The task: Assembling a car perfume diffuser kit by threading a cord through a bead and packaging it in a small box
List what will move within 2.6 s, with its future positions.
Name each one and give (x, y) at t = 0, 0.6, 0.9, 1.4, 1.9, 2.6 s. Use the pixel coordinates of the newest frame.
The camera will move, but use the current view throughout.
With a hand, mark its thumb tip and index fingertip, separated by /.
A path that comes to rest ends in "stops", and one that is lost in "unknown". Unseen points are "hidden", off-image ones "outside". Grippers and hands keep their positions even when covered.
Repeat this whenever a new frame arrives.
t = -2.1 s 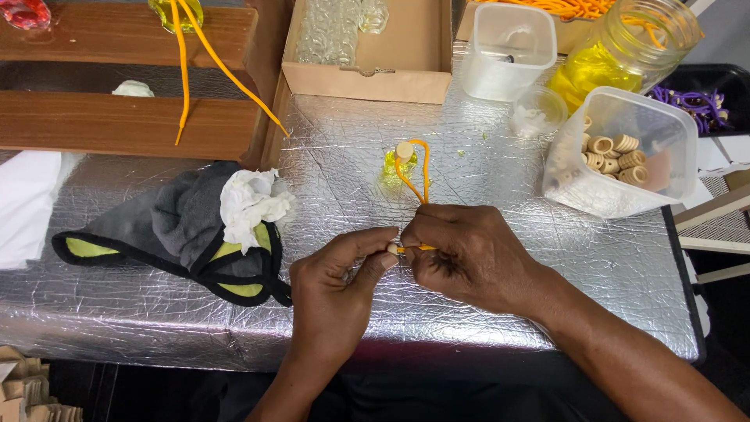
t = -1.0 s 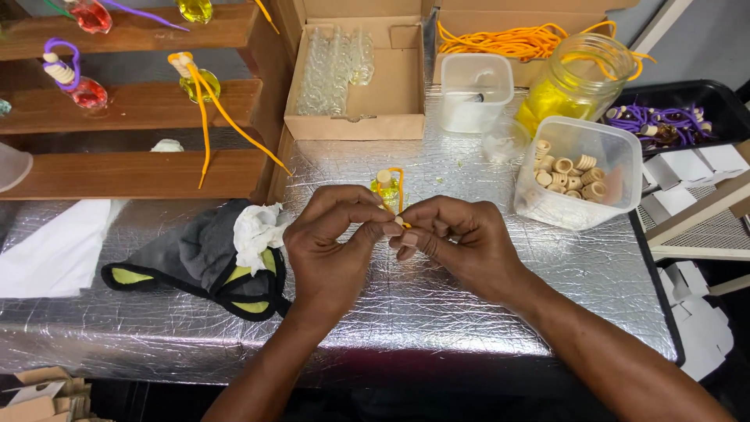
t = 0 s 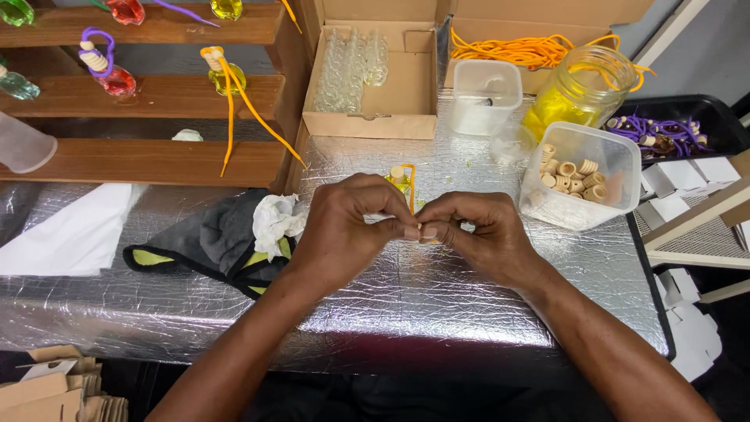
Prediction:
small yellow perfume bottle with wooden cap: (398, 182) (398, 182) (432, 212) (413, 211) (434, 212) (460, 203)
orange cord: (411, 197) (436, 166) (417, 118) (404, 121) (405, 146) (388, 137)
small wooden bead: (418, 226) (441, 187) (422, 186) (415, 201) (428, 193) (439, 196)
left hand: (416, 227)/(415, 225) (437, 129)/(426, 131) (409, 21)/(400, 37) outside/(377, 33) (339, 4)/(346, 29) outside/(294, 26)
right hand: (422, 225)/(412, 218) (436, 192)/(434, 175) (420, 190)/(415, 180) (411, 204)/(404, 196) (437, 196)/(410, 192) (432, 203)/(435, 191)

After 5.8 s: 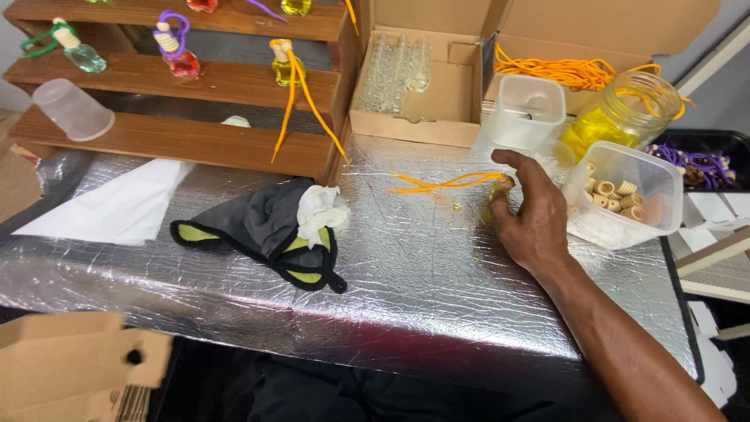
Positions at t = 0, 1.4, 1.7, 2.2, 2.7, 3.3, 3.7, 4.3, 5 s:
small folding cardboard box: hidden (394, 218) (425, 266) (426, 268) (419, 270) (413, 248) (408, 252) (404, 267) (414, 258)
right hand: (502, 194)/(495, 156) (449, 193)/(499, 133) (454, 197)/(452, 195) (458, 206)/(445, 199) (436, 203)/(439, 166) (442, 199)/(430, 163) (442, 201)/(426, 199) (427, 212)/(412, 201) (449, 188)/(444, 185)

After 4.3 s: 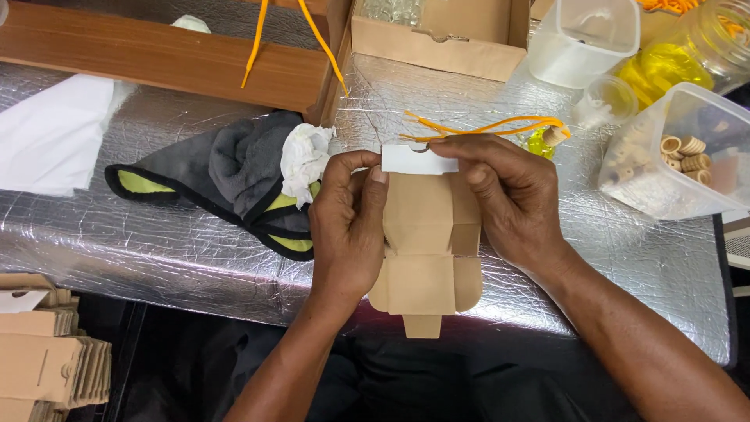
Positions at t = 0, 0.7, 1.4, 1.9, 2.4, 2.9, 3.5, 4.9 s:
small folding cardboard box: (422, 238) (435, 227) (430, 235) (432, 238) (422, 224) (437, 233) (432, 232) (414, 177)
left hand: (377, 172)/(381, 168) (383, 167)/(392, 148) (383, 163)/(393, 154) (388, 168)/(396, 153) (379, 165)/(381, 149) (395, 180)/(404, 163) (383, 181)/(397, 156) (370, 159)/(382, 139)
right hand: (464, 170)/(437, 150) (495, 136)/(484, 131) (487, 147)/(476, 158) (471, 153)/(460, 149) (433, 213)/(440, 119) (465, 165)/(446, 142) (472, 160)/(469, 166) (425, 220)/(449, 141)

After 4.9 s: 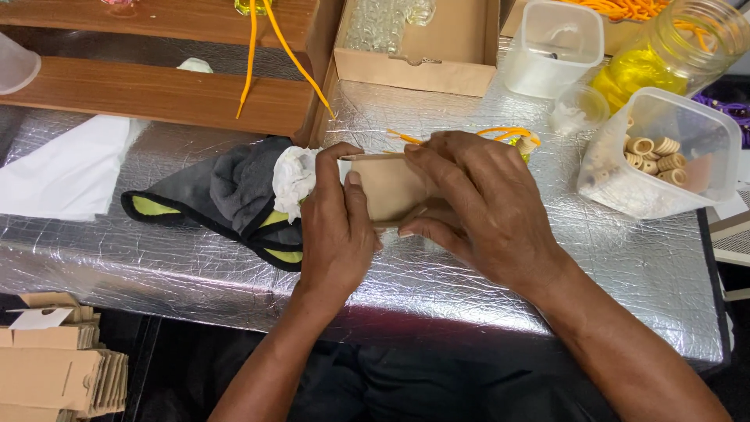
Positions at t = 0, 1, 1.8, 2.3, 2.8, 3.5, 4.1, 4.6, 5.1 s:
small yellow perfume bottle with wooden cap: (519, 149) (519, 149) (506, 161) (510, 137) (386, 208) (363, 191) (362, 188) (361, 189) (378, 191)
orange cord: (492, 134) (492, 134) (496, 136) (537, 142) (380, 218) (374, 206) (381, 199) (377, 201) (383, 155)
small folding cardboard box: (389, 190) (382, 172) (388, 163) (396, 173) (397, 203) (378, 167) (376, 166) (379, 164) (382, 170)
left hand: (350, 176)/(360, 157) (351, 176)/(346, 158) (363, 173)/(335, 156) (346, 169)/(351, 156) (346, 171)/(369, 164) (328, 170)/(329, 156) (357, 175)/(333, 151) (353, 180)/(330, 153) (351, 176)/(351, 150)
right hand: (400, 229)/(415, 156) (399, 208)/(407, 136) (515, 143)/(525, 104) (546, 108)/(547, 93) (388, 172)/(364, 159) (416, 168)/(414, 168) (386, 176)/(381, 129) (377, 179)/(360, 162) (378, 175)/(374, 140)

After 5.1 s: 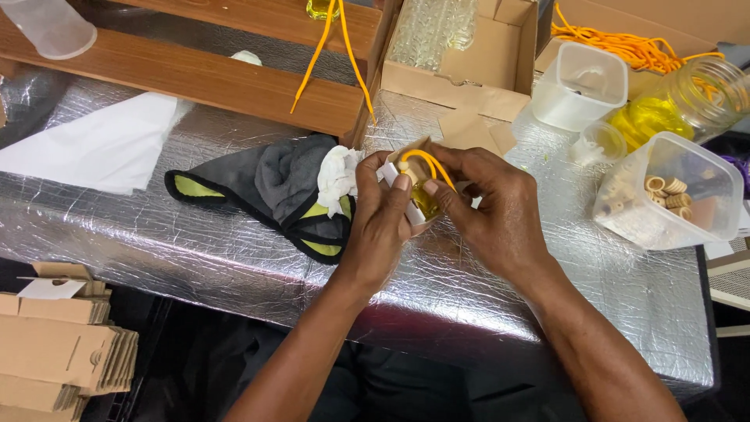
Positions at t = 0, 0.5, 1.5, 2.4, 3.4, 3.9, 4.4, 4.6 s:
small yellow perfume bottle with wooden cap: (421, 196) (436, 203) (409, 203) (405, 204) (449, 143) (487, 140) (483, 164) (483, 169)
orange cord: (430, 163) (421, 173) (426, 192) (404, 194) (443, 142) (477, 141) (472, 150) (479, 156)
small folding cardboard box: (428, 176) (446, 172) (422, 169) (425, 169) (466, 113) (495, 115) (497, 132) (500, 137)
left hand: (399, 178)/(395, 155) (431, 195)/(421, 142) (392, 182)/(401, 145) (391, 171)/(406, 149) (421, 108)/(421, 82) (480, 123)/(469, 94) (486, 152)/(475, 121) (480, 148)/(480, 123)
right hand: (426, 181)/(427, 147) (446, 176)/(435, 175) (449, 228)/(458, 198) (419, 191)/(405, 192) (485, 165)/(492, 104) (499, 169)/(512, 115) (505, 158)/(514, 145) (493, 160)/(498, 147)

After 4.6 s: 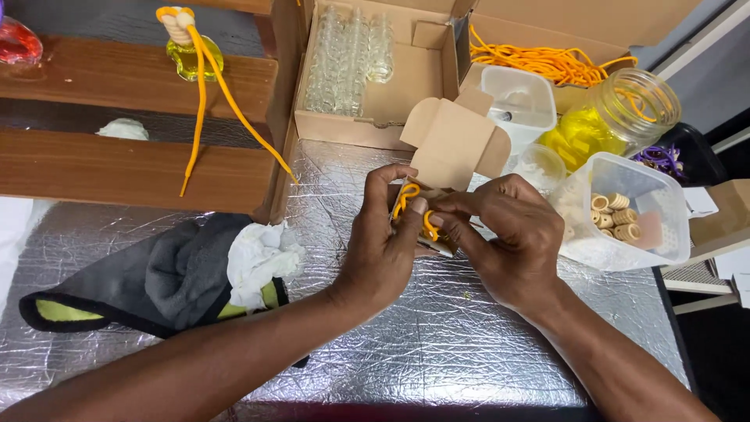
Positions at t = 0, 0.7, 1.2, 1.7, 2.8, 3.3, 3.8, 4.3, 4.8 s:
small yellow perfume bottle with wooden cap: (424, 223) (429, 211) (427, 203) (430, 209) (427, 201) (432, 204) (428, 208) (425, 204) (435, 209)
small folding cardboard box: (436, 188) (429, 178) (422, 175) (422, 180) (420, 174) (422, 176) (421, 177) (416, 172) (430, 177)
left hand: (417, 202)/(412, 170) (414, 193)/(403, 162) (412, 191)/(397, 159) (416, 196)/(412, 164) (413, 189)/(410, 169) (417, 193)/(423, 166) (418, 192)/(420, 183) (417, 186)/(413, 182) (425, 193)/(424, 186)
right hand: (433, 214)/(436, 203) (452, 196)/(459, 185) (453, 208)/(462, 163) (428, 243)/(444, 170) (449, 200)/(452, 182) (426, 241)/(442, 168) (423, 241)/(431, 169) (422, 236)/(431, 165) (478, 186)/(505, 114)

